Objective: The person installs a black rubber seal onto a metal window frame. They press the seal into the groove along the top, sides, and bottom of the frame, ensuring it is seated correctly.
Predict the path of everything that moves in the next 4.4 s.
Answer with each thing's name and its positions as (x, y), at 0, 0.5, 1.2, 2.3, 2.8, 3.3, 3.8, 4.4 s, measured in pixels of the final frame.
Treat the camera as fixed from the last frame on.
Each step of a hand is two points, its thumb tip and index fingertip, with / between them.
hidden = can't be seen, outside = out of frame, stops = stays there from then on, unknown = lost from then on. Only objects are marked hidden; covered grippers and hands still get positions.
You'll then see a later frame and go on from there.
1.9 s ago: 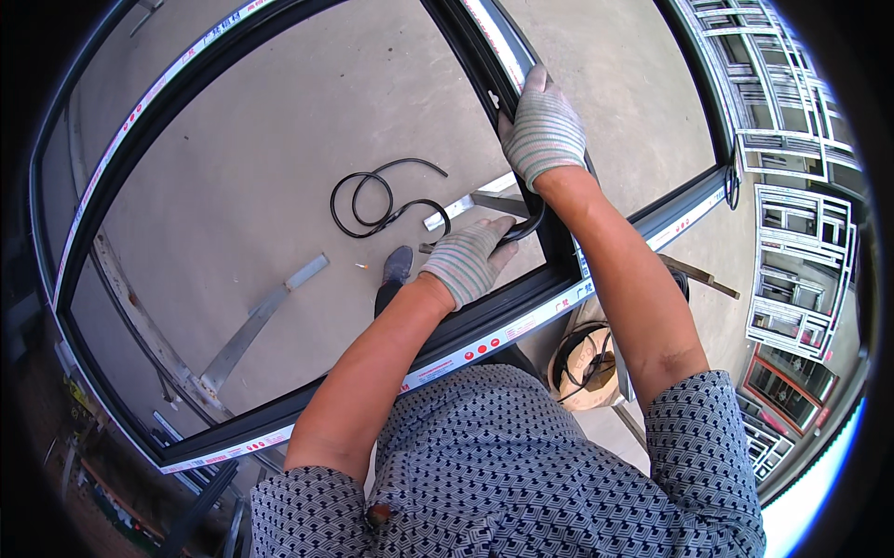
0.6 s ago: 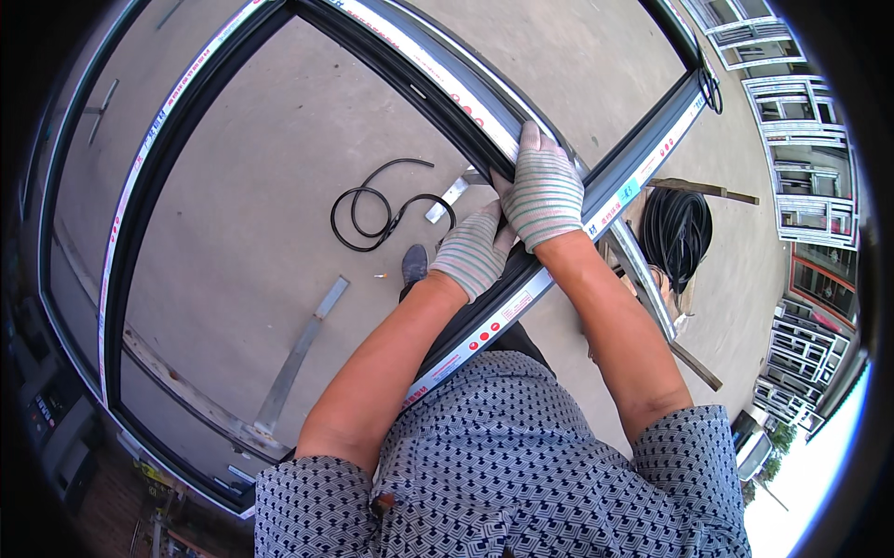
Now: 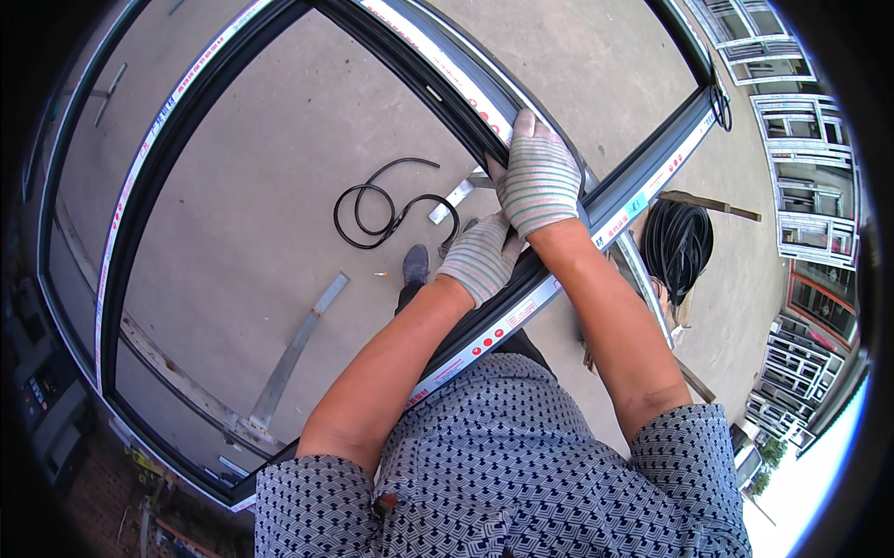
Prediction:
black rubber seal strip: (503, 223) (497, 228) (437, 245) (489, 284) stops
left hand: (521, 233)/(515, 219) (505, 239)/(493, 209) (383, 289)/(373, 252) (460, 301)/(463, 271) (465, 300)/(469, 270) stops
right hand: (496, 160)/(529, 114) (493, 152)/(522, 115) (488, 147)/(517, 111) (529, 217)/(569, 170) (531, 211)/(566, 163) (531, 210)/(561, 166) (530, 205)/(562, 162) (521, 191)/(553, 154)

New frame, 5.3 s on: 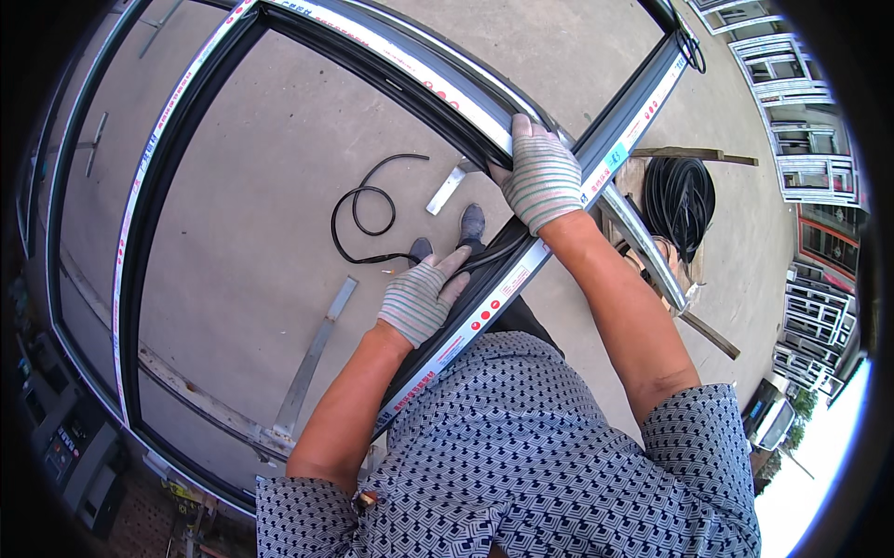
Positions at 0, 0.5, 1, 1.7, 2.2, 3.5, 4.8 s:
black rubber seal strip: (483, 258) (481, 259) (481, 259) (485, 260) (484, 260) (484, 258) (456, 254)
left hand: (464, 279)/(463, 248) (462, 279)/(461, 248) (462, 279)/(459, 249) (465, 278)/(465, 249) (461, 278)/(461, 250) (466, 275)/(463, 250) (438, 271)/(437, 250)
right hand: (495, 165)/(519, 124) (487, 160)/(515, 125) (495, 165)/(519, 115) (504, 174)/(536, 136) (497, 169)/(530, 137) (572, 183)/(598, 157) (526, 224)/(544, 195)

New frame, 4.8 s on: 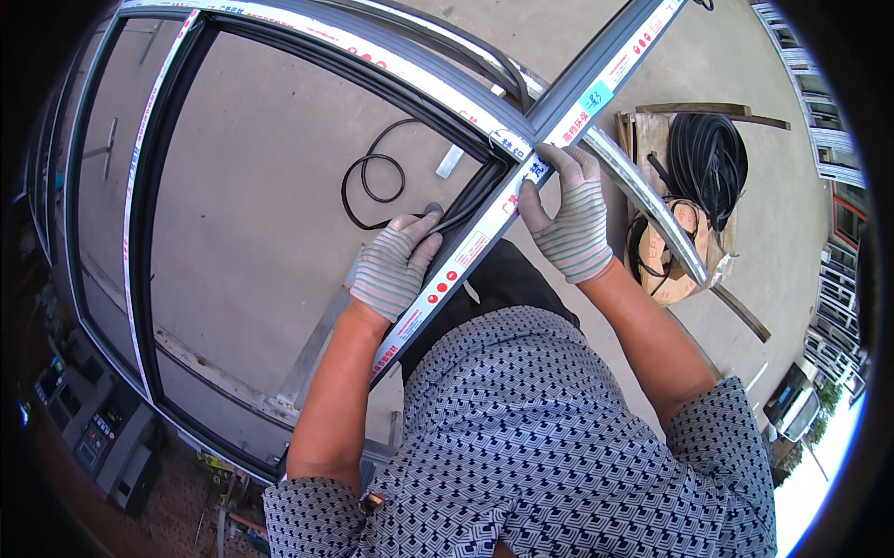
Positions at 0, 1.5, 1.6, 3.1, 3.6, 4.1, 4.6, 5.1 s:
black rubber seal strip: (455, 220) (493, 204) (493, 204) (516, 194) (518, 194) (521, 193) (499, 216) (496, 221)
left hand: (435, 239)/(434, 217) (469, 226)/(470, 208) (470, 226)/(472, 207) (494, 231)/(500, 209) (497, 229)/(503, 209) (497, 228)/(503, 207) (498, 229)/(505, 206) (486, 232)/(497, 213)
right hand: (529, 184)/(545, 148) (546, 219)/(579, 167) (545, 218)/(579, 168) (518, 190)/(589, 156) (519, 187)/(591, 156) (523, 188)/(587, 155) (508, 226)/(519, 205) (497, 228)/(518, 204)

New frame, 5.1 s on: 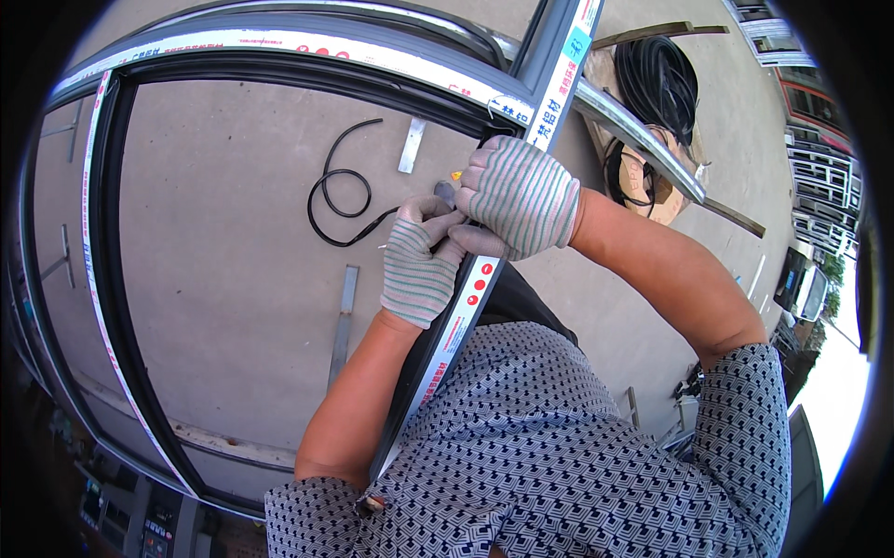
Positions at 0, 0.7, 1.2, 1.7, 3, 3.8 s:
black rubber seal strip: (461, 223) (458, 225) (439, 230) (429, 233) (442, 231) (447, 225)
left hand: (454, 235)/(460, 213) (462, 242)/(462, 214) (447, 157)/(469, 91) (463, 122)/(504, 66) (433, 258)/(428, 222) (435, 251)/(432, 236)
right hand: (464, 233)/(479, 200) (467, 230)/(488, 198) (469, 227)/(483, 203) (462, 252)/(452, 215) (528, 98)/(527, 67) (499, 79)/(488, 70)

